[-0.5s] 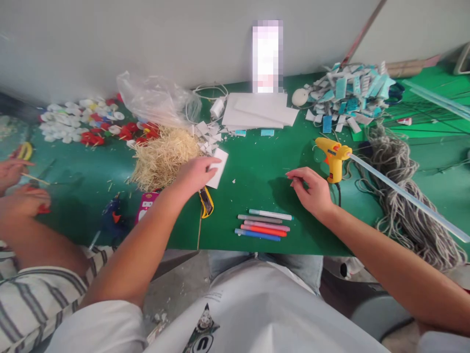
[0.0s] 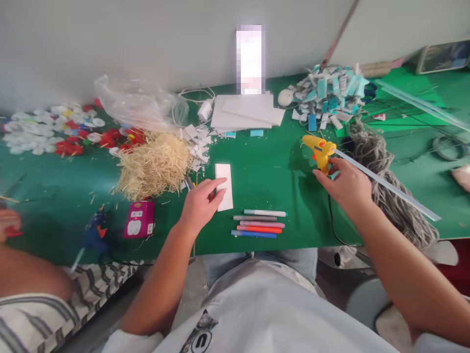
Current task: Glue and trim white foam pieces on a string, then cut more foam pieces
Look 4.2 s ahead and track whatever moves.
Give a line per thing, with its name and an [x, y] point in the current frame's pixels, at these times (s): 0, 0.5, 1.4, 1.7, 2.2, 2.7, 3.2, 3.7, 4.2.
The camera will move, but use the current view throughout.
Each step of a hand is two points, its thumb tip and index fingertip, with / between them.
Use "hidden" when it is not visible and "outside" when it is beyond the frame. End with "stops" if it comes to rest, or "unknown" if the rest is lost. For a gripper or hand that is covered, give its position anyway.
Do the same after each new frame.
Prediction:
white foam strip: [224, 186] [229, 176] [252, 178] [249, 178] [251, 176] stops
yellow utility knife: [190, 184] [190, 184] [190, 184] [202, 194] [206, 186] [246, 174] [245, 171] stops
yellow hot glue gun: [320, 151] [326, 150] [336, 149] stops
left hand: [221, 188]/[226, 180] [223, 183]/[225, 160] [236, 203]/[237, 200] [206, 199]/[193, 186] [200, 194]/[197, 181] [234, 193]/[237, 179] [239, 193]/[244, 178] stops

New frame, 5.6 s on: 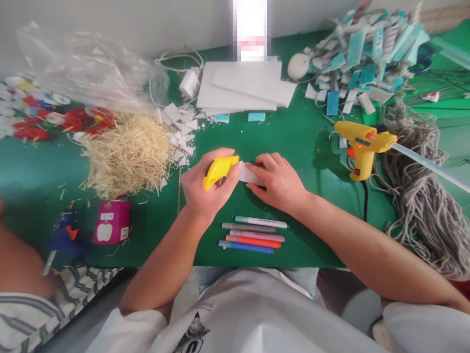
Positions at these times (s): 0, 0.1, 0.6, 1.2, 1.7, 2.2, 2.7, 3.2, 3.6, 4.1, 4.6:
yellow utility knife: [220, 170] [220, 176] [213, 181] [205, 180] [209, 179] [216, 182] [199, 185] [203, 176] [207, 175] [207, 175] [214, 177]
left hand: [235, 162]/[231, 156] [239, 161]/[235, 159] [240, 163]/[241, 160] [234, 161]/[236, 158] [237, 160]/[238, 158] [239, 164]/[241, 164] [228, 159]/[229, 154] [234, 157]/[234, 154] [235, 156]/[234, 153] [235, 156]/[234, 153] [239, 159]/[238, 158]

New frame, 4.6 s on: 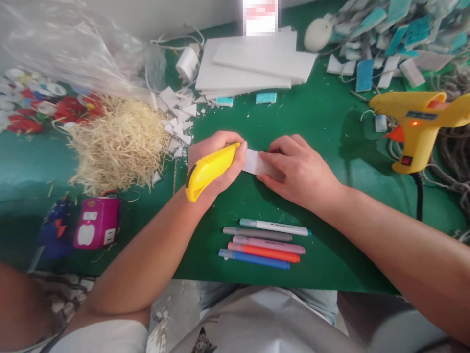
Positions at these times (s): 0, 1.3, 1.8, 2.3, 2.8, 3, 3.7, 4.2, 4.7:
yellow utility knife: [213, 168] [208, 174] [203, 176] [201, 178] [197, 179] [204, 178] [212, 164] [210, 162] [217, 165]
left hand: [245, 143]/[243, 144] [241, 147]/[243, 149] [239, 151]/[241, 154] [239, 156]/[240, 159] [240, 154]/[239, 156] [241, 151]/[243, 153] [249, 144]/[245, 137] [249, 142]/[244, 135] [253, 143]/[249, 140]

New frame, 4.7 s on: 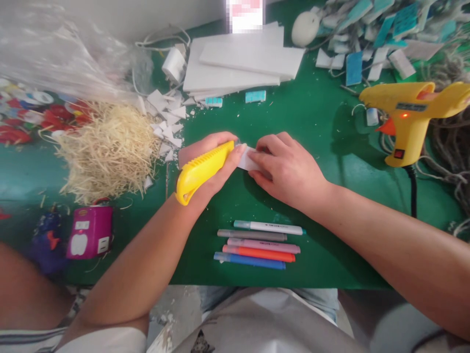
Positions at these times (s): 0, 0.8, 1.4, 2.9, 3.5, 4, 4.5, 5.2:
yellow utility knife: [206, 168] [204, 170] [203, 168] [199, 176] [193, 179] [187, 173] [191, 184] [182, 187]
left hand: [241, 144]/[238, 140] [235, 145]/[237, 149] [237, 143]/[236, 139] [235, 149]/[237, 154] [233, 153]/[236, 156] [230, 152]/[232, 152] [231, 157]/[234, 156] [229, 159]/[233, 158]

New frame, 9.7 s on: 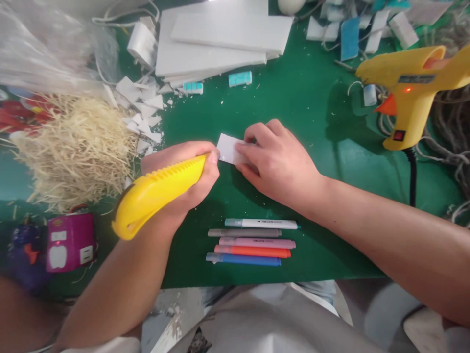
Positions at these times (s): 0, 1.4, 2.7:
yellow utility knife: [160, 190] [182, 166] [158, 187]
left hand: [215, 153]/[219, 156] [225, 138]/[222, 133] [212, 148]/[217, 149]

